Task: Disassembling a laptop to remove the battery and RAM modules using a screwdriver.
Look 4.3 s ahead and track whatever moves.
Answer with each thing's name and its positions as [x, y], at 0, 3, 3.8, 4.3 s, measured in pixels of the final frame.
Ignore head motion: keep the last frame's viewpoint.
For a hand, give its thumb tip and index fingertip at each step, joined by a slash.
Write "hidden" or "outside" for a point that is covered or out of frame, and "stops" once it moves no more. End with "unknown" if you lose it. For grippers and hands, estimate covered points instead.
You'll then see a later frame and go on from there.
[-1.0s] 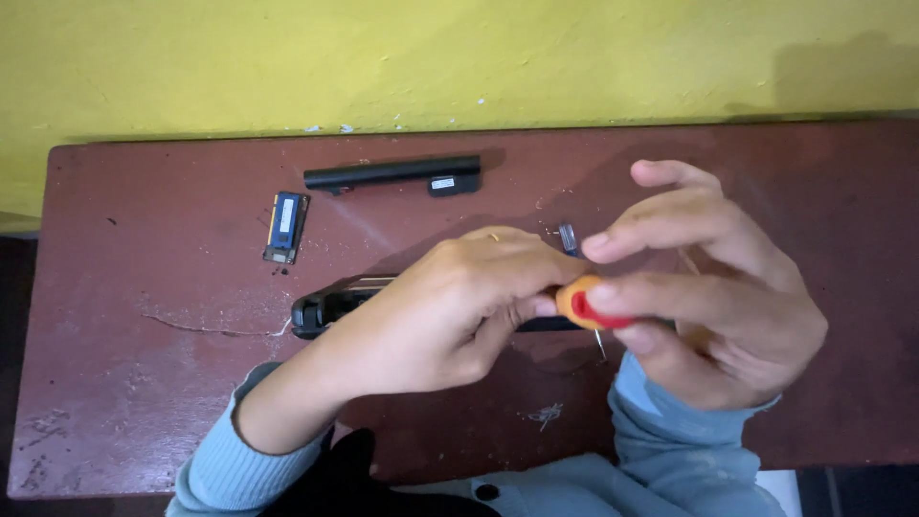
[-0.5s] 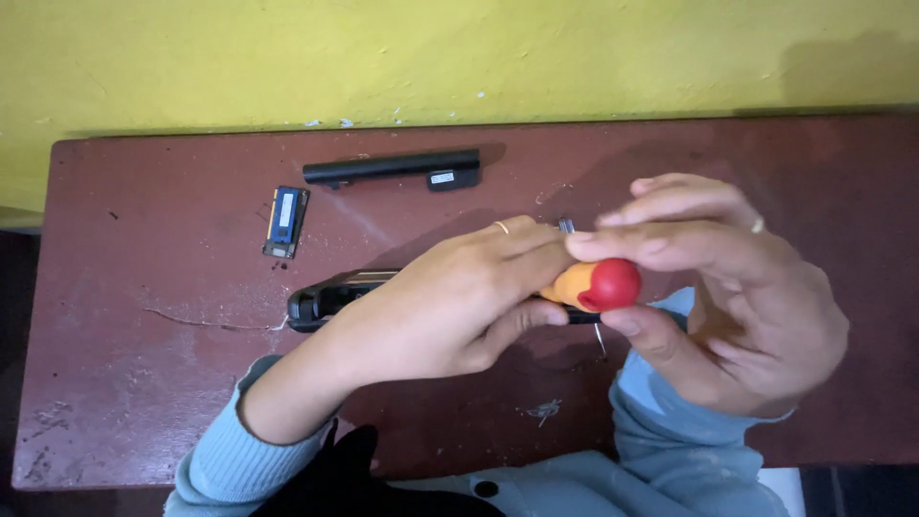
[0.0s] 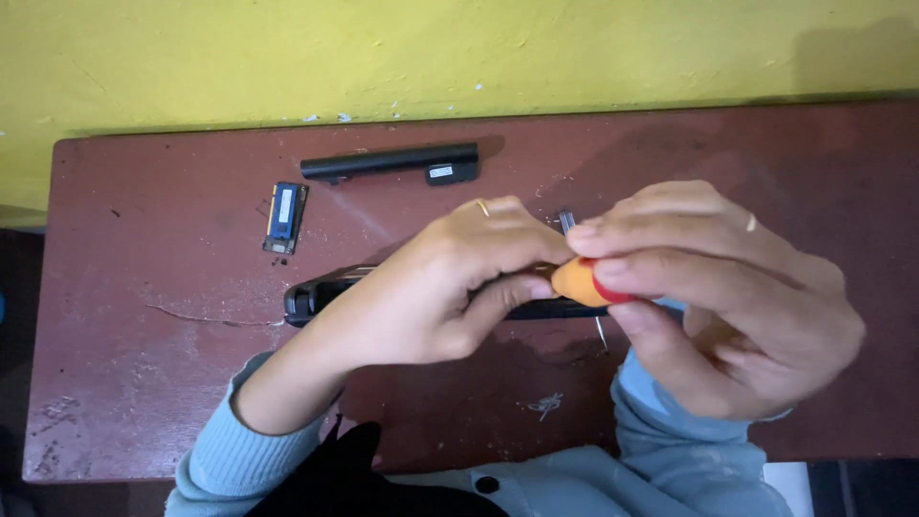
orange screwdriver with red cap: [580, 281] [657, 253] [569, 229] [569, 229]
black HP laptop: [431, 293] [431, 293] [471, 292] [457, 303]
left hand: [562, 301]/[583, 269] [276, 268]/[286, 258] [376, 302]/[385, 269] [363, 321]/[352, 300]
right hand: [610, 298]/[607, 261] [707, 238]/[723, 211] [599, 334]/[641, 356] [572, 257]/[554, 220]

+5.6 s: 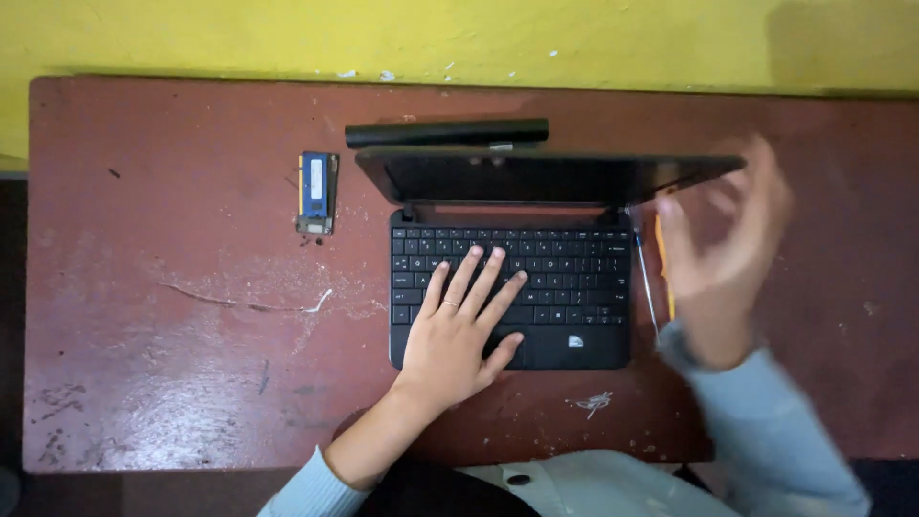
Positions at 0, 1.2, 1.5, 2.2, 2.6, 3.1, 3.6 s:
black laptop keyboard: [510, 276] [508, 271] [511, 270] [546, 249] [545, 250] [567, 252] [513, 252]
left hand: [520, 336]/[519, 270] [470, 245]/[451, 224] [481, 240]/[456, 224] [494, 203]/[467, 219] [489, 200]/[465, 216] [457, 200]/[441, 224] [508, 266]/[496, 291]
right hand: [653, 214]/[700, 162] [533, 236]/[556, 228] [540, 235]/[564, 230] [587, 339]/[603, 306] [580, 330]/[601, 303] [636, 311]/[636, 306] [588, 356]/[589, 318]

